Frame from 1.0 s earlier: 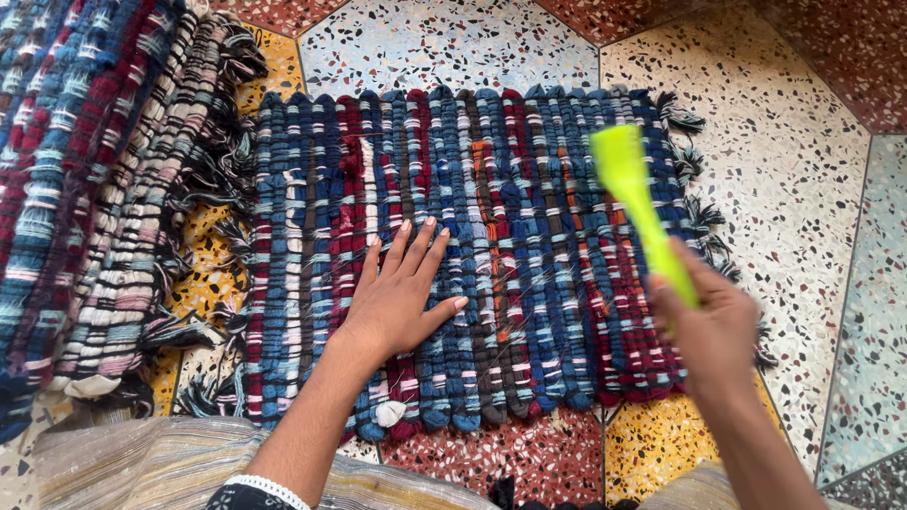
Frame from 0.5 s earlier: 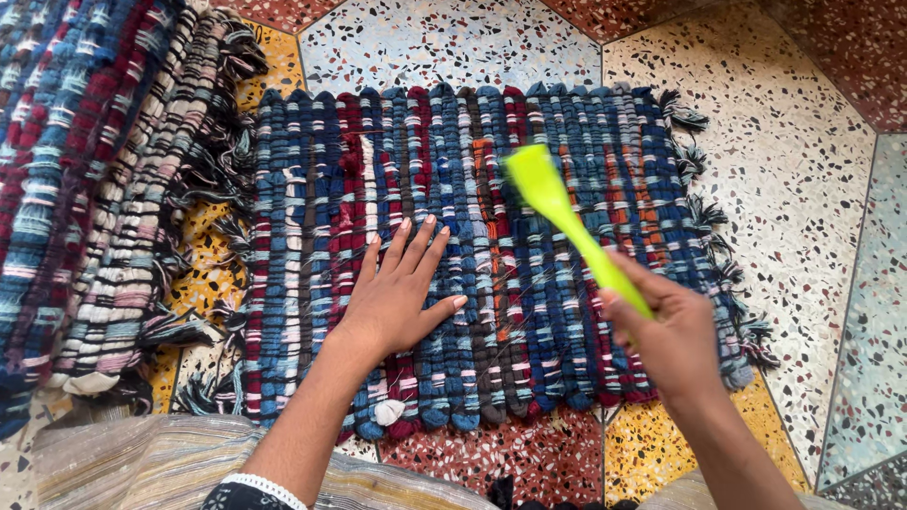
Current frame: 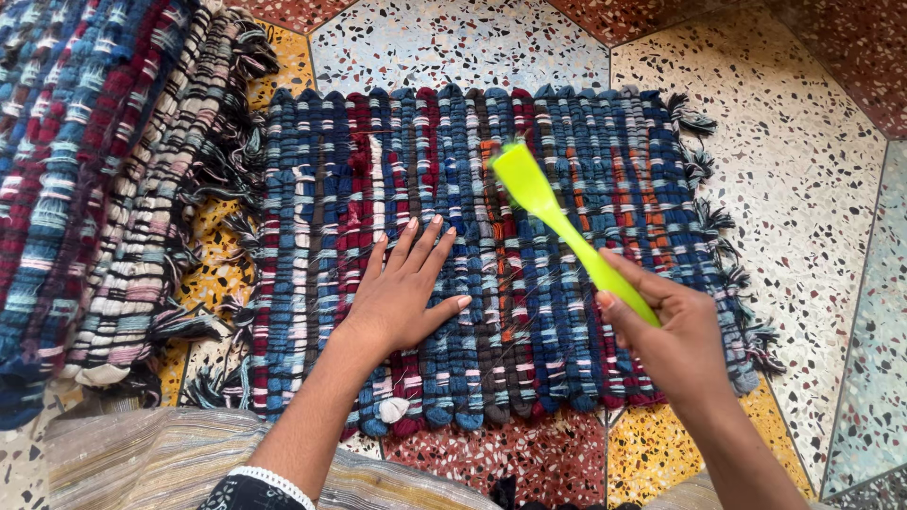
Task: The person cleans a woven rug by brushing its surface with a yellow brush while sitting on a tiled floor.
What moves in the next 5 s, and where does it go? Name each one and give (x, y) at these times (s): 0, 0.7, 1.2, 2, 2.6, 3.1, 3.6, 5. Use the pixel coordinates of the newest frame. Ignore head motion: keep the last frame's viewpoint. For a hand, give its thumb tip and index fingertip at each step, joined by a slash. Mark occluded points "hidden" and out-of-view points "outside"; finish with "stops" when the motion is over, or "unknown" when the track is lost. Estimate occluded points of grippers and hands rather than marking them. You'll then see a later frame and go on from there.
yellow-green plastic brush: (565, 229) (645, 224) (640, 218) (587, 231) (641, 220) (566, 231) (569, 225) (608, 213)
blue and maroon woven rug: (489, 258) (489, 258) (489, 258) (489, 258) (489, 258) (508, 293) (528, 293) (524, 293)
left hand: (465, 300)/(448, 229) (464, 300)/(447, 229) (463, 301)/(444, 230) (462, 300)/(445, 230) (459, 275)/(429, 224) (458, 308)/(460, 278) (469, 266)/(454, 223) (465, 275)/(448, 220)
right hand: (612, 303)/(619, 259) (665, 279)/(674, 246) (660, 275)/(673, 240) (620, 294)/(629, 253) (664, 280)/(673, 245) (607, 287)/(611, 250) (605, 279)/(612, 241) (648, 262)/(649, 239)

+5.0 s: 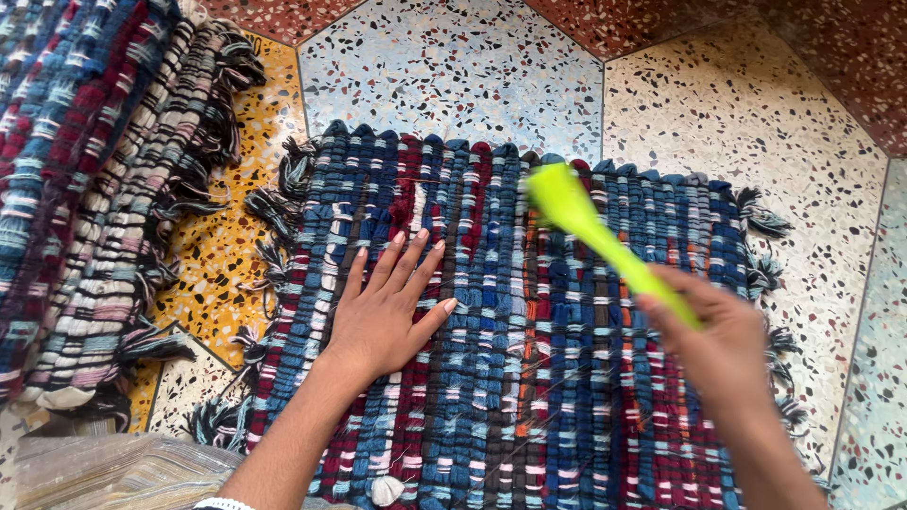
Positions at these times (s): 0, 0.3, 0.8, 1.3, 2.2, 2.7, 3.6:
yellow-green plastic brush: (607, 245) (604, 244) (669, 235) (558, 266) (690, 248) (691, 238) (672, 253)
blue and maroon woven rug: (510, 326) (510, 326) (495, 317) (427, 296) stops
left hand: (448, 304)/(434, 243) (448, 303)/(434, 242) (424, 294)/(415, 228) (415, 257)/(395, 198) (505, 328)/(501, 261) (512, 318)/(515, 261) (494, 306)/(469, 238)
right hand: (646, 303)/(649, 277) (640, 308)/(647, 276) (689, 301)/(703, 265) (598, 335)/(587, 297) (698, 298)/(706, 265) (687, 297)/(700, 260) (695, 319)/(702, 285)

